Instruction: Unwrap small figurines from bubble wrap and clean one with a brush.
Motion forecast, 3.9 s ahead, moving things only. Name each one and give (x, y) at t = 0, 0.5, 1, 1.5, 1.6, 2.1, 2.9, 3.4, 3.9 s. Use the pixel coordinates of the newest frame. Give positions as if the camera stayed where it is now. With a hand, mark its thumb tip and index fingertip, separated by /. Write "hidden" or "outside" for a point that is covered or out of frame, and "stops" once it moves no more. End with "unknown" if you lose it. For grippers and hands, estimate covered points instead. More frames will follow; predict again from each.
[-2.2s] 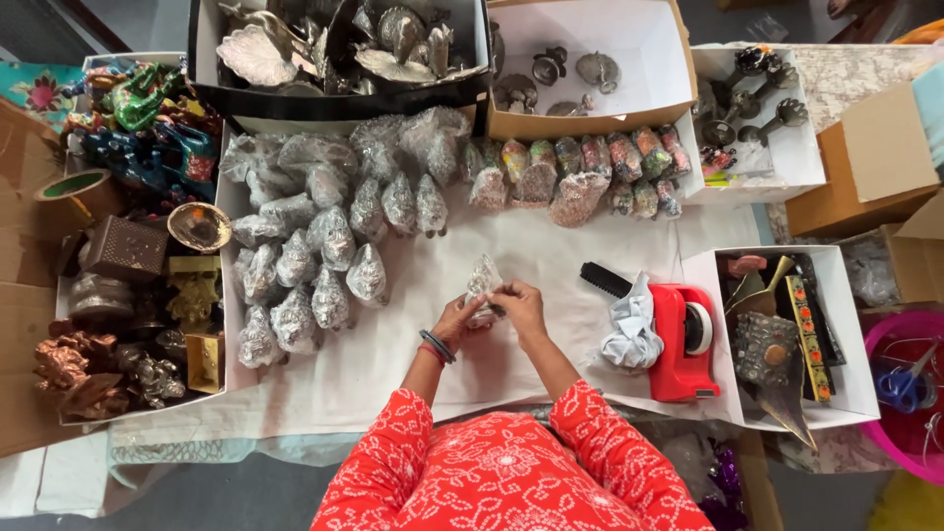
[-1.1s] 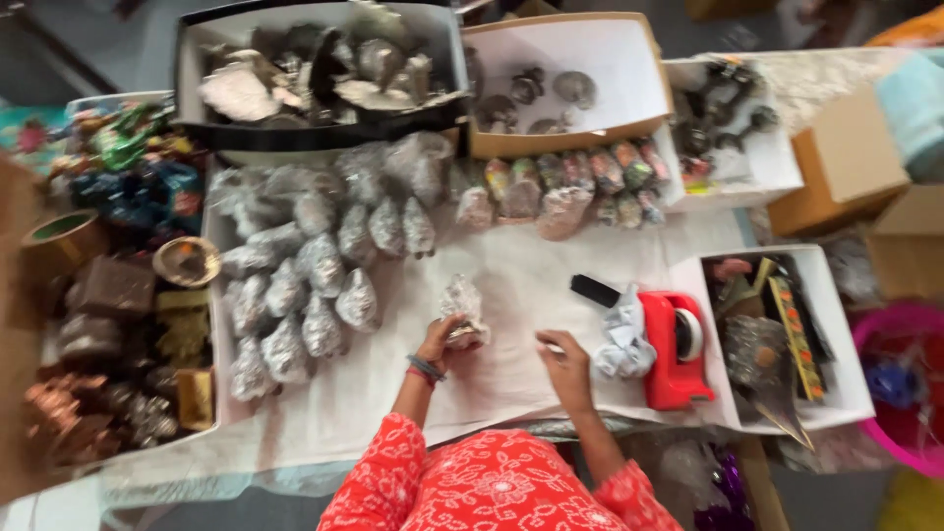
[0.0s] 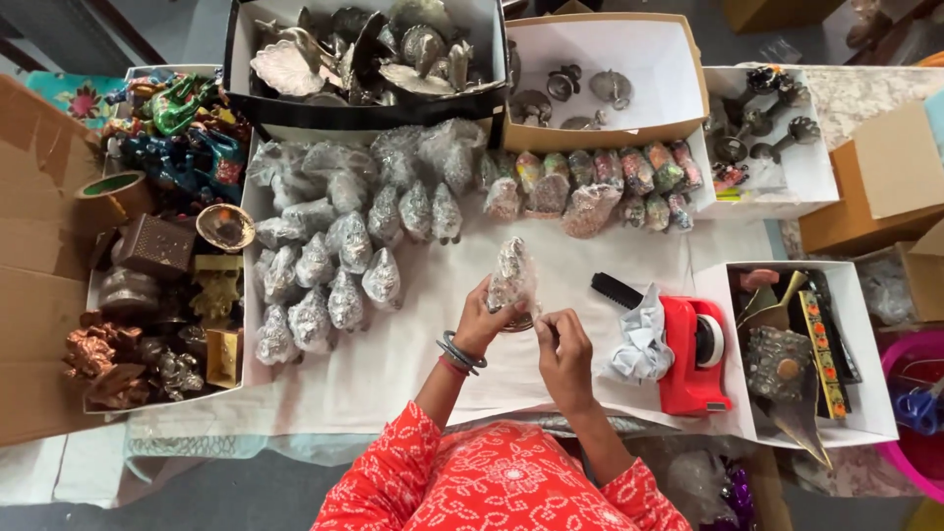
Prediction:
silver figurine in clear plastic wrap: (510, 282) (509, 282) (499, 277) (497, 277) (497, 278) (502, 281) (502, 282) (474, 265) (508, 290)
left hand: (524, 304)/(521, 281) (523, 303)/(514, 280) (525, 299)/(507, 284) (508, 301)/(504, 279) (508, 302)/(506, 277) (510, 308)/(514, 285) (517, 310)/(508, 276) (491, 295)/(489, 283) (516, 314)/(514, 293)
right hand: (539, 322)/(544, 324) (545, 323)/(550, 316) (523, 322)/(528, 319) (505, 351)/(510, 327) (534, 342)/(533, 335) (536, 312)/(535, 308) (529, 328)/(537, 310) (685, 380)/(682, 378) (710, 387)/(713, 384)

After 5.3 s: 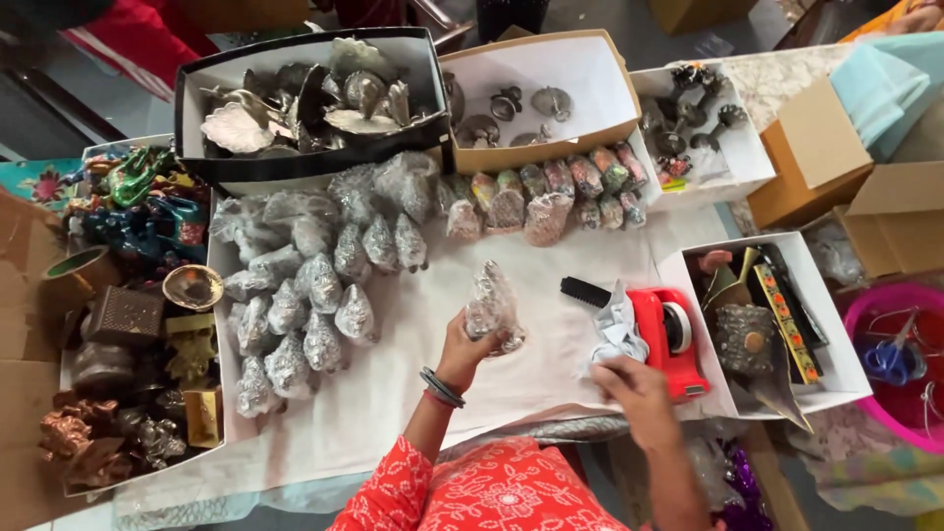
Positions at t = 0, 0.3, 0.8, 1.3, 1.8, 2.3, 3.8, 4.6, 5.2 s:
left hand: (504, 332)/(497, 308) (504, 332)/(494, 304) (516, 344)/(497, 303) (522, 342)/(499, 298) (499, 321)/(494, 301) (488, 320)/(498, 300) (488, 311)/(505, 313) (500, 325)/(479, 309) (497, 330)/(475, 306)
right hand: (597, 373)/(593, 371) (531, 342)/(531, 350) (540, 329)/(542, 338) (535, 337)/(538, 340) (519, 339)/(525, 338) (555, 332)/(560, 312) (519, 348)/(534, 321) (522, 336)/(509, 310) (488, 325)/(497, 303)

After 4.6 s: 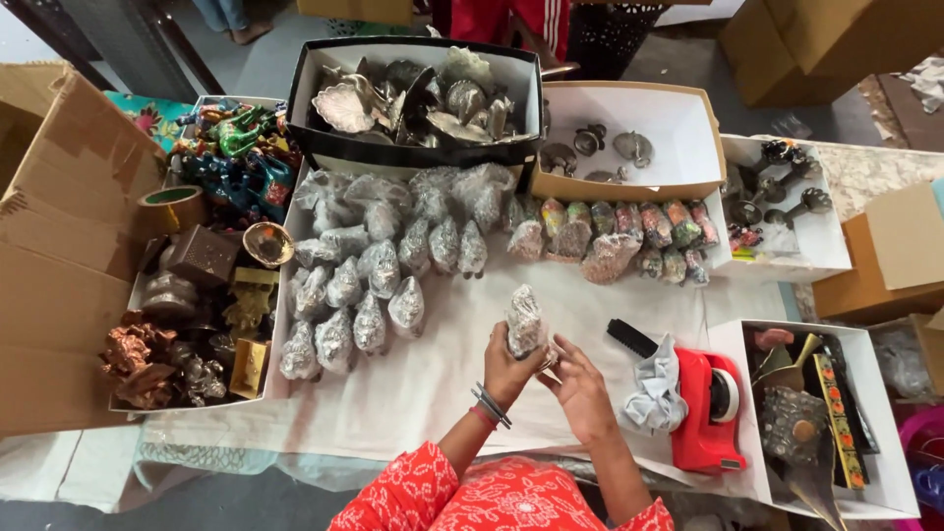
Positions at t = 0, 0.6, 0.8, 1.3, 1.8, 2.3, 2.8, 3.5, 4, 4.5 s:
silver figurine in clear plastic wrap: (527, 324) (546, 327) (544, 345) (569, 308) (551, 292) (556, 278) (547, 266) (510, 245) (509, 246) (505, 252)
left hand: (545, 347)/(525, 327) (537, 352)/(521, 323) (545, 373)/(522, 342) (523, 374)/(497, 352) (536, 339)/(507, 311) (559, 301)/(543, 279) (547, 288)/(530, 259) (505, 269)/(485, 248) (501, 269)/(488, 254) (517, 335)/(500, 308)
right hand: (562, 363)/(553, 335) (529, 345)/(540, 326) (536, 355)/(539, 346) (566, 315)/(570, 303) (551, 301)/(552, 282) (553, 291)/(555, 265) (547, 278)/(550, 254) (510, 259)/(516, 235) (515, 268)/(524, 257) (533, 303)/(542, 285)

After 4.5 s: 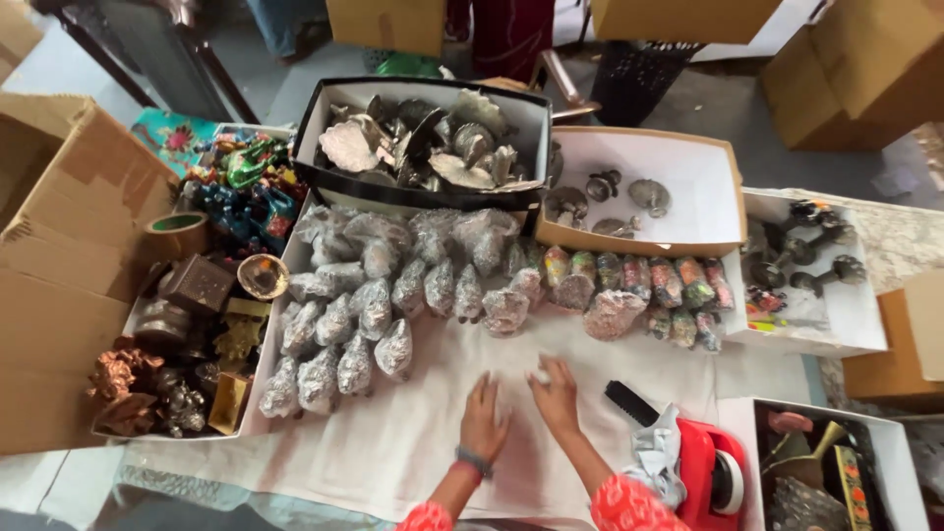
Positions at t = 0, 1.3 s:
left hand: (508, 407)/(493, 377) outside
right hand: (529, 373)/(539, 355) (597, 470)/(596, 461)

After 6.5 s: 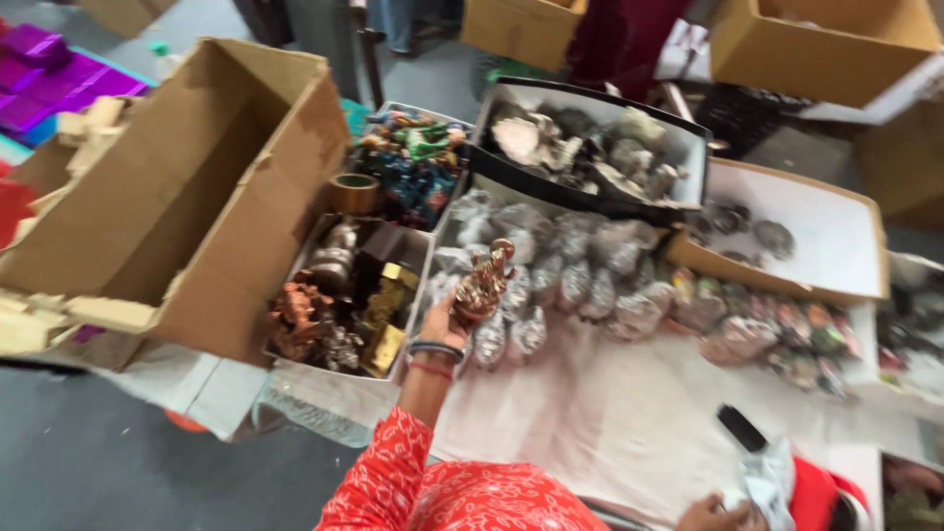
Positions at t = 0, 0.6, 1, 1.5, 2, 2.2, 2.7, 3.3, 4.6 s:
bronze seated deity figurine: (481, 285) (590, 384) (592, 402) (614, 410) (617, 405) (615, 409) (617, 410) (620, 411) (628, 419)
small black brush: (742, 429) (742, 429) (742, 429) (727, 424) (690, 431) (652, 412) (652, 432) (659, 437) (645, 421)
left hand: (452, 287)/(464, 282) (561, 383)/(566, 386) (567, 401)/(571, 406) (608, 421)/(578, 402) (624, 427)/(594, 400) (628, 438)/(596, 411) (631, 444)/(599, 416) (634, 444)/(592, 404) (629, 459)/(603, 428)
right hand: (723, 497)/(740, 501) (684, 510)/(719, 497) (707, 507)/(734, 491) (725, 429)/(738, 417) (679, 440)/(688, 430) (639, 427)/(645, 410) (641, 453)/(647, 428) (651, 458)/(656, 432) (646, 443)/(641, 414)

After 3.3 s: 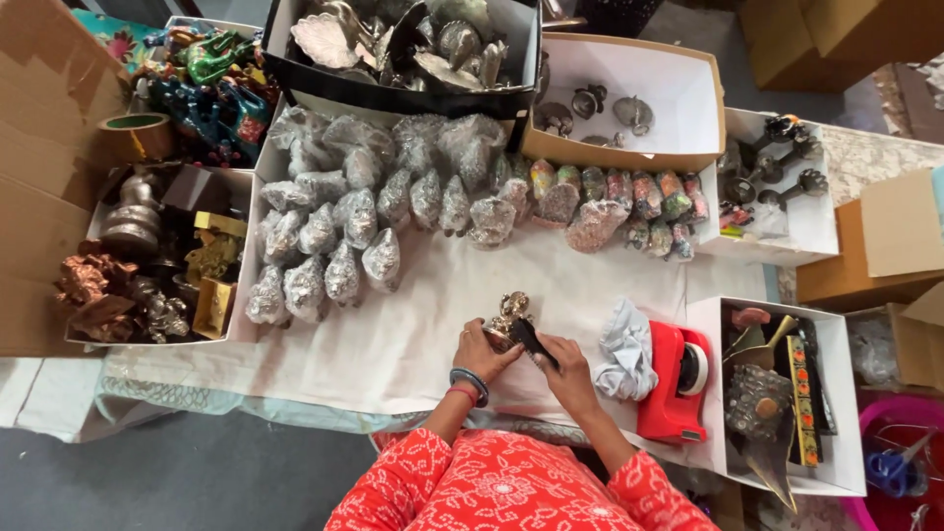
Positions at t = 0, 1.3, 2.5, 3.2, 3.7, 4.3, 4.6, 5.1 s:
bronze seated deity figurine: (507, 319) (516, 325) (543, 359) (519, 326) (509, 320) (500, 316) stops
small black brush: (529, 339) (509, 328) (537, 357) (529, 356) (514, 350) (505, 297) (556, 338) (522, 297)
left hand: (523, 347)/(480, 319) (522, 362)/(492, 339) (520, 372)/(503, 320) (522, 362)/(501, 321) (508, 359)/(493, 325) (512, 324)/(496, 319) (491, 302)/(496, 312) (490, 302)/(499, 314)
right hand: (537, 357)/(539, 331) (527, 345)/(517, 320) (541, 382)/(545, 357) (535, 381)/(537, 354) (531, 375)/(528, 349) (517, 313)/(513, 292) (551, 358)/(562, 339) (521, 312)/(528, 292)

